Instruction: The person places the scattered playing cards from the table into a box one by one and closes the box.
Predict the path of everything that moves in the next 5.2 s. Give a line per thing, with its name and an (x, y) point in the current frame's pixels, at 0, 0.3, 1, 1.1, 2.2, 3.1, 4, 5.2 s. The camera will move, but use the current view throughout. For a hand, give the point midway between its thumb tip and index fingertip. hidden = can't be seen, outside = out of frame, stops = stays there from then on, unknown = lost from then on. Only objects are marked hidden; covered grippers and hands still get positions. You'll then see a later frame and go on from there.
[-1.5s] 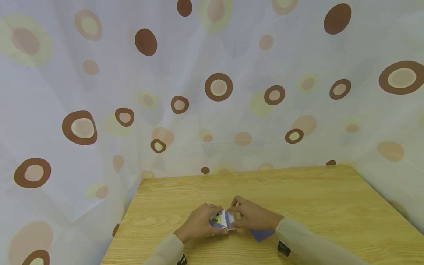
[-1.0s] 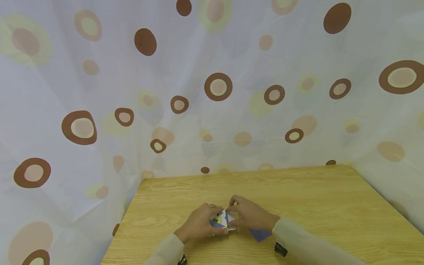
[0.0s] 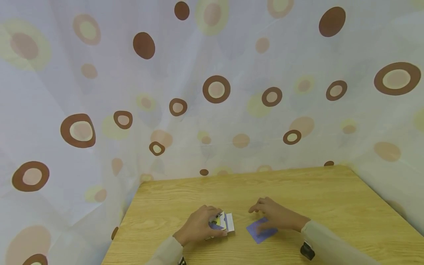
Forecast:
blue-backed playing card: (261, 230) (261, 230) (262, 230) (262, 229) (263, 230) (264, 228) (261, 224) (259, 218)
right hand: (255, 218) (261, 221) (271, 226) (271, 226) (271, 224) (269, 225) (263, 220) (261, 216)

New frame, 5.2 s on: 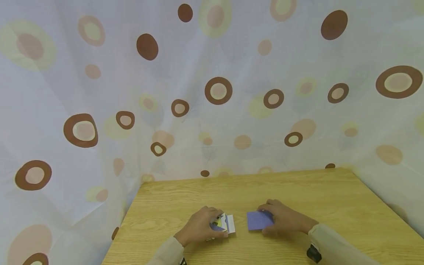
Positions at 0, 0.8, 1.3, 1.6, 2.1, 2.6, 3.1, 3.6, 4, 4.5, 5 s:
blue-backed playing card: (260, 220) (258, 221) (255, 219) (253, 217) (250, 216) (246, 217) (244, 215) (241, 219) (239, 221) (236, 222) (233, 222)
right hand: (262, 218) (260, 218) (258, 216) (256, 214) (253, 214) (250, 215) (247, 214) (244, 217) (243, 219) (238, 219) (234, 221)

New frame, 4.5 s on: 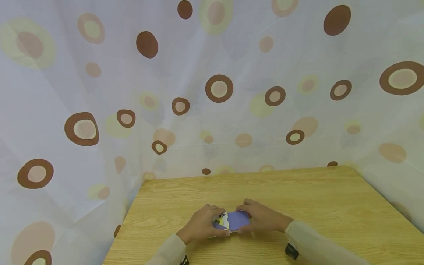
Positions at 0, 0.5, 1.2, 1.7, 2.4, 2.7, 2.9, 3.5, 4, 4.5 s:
left hand: (233, 218) (233, 219) (233, 218) (233, 218) (233, 218) (234, 219) (234, 218) (233, 219) (233, 215) (232, 204)

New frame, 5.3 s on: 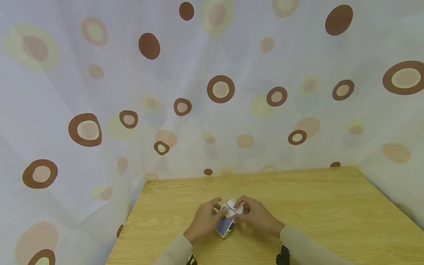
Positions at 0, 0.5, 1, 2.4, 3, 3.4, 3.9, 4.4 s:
right hand: (238, 209) (239, 204) (241, 200) (242, 200) (242, 199) (241, 198) (240, 199) (244, 195)

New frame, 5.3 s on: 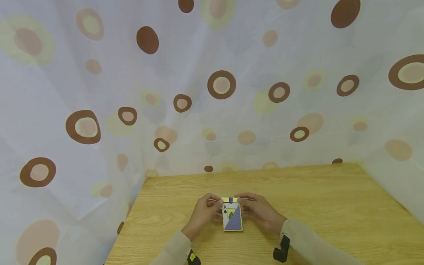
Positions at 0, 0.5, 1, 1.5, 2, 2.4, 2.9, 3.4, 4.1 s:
left hand: (226, 198) (226, 197) (228, 198) (229, 198) (230, 202) (230, 203) (228, 203) (231, 208) (240, 216)
right hand: (240, 195) (240, 195) (241, 195) (240, 199) (241, 199) (241, 201) (242, 202) (244, 213) (249, 213)

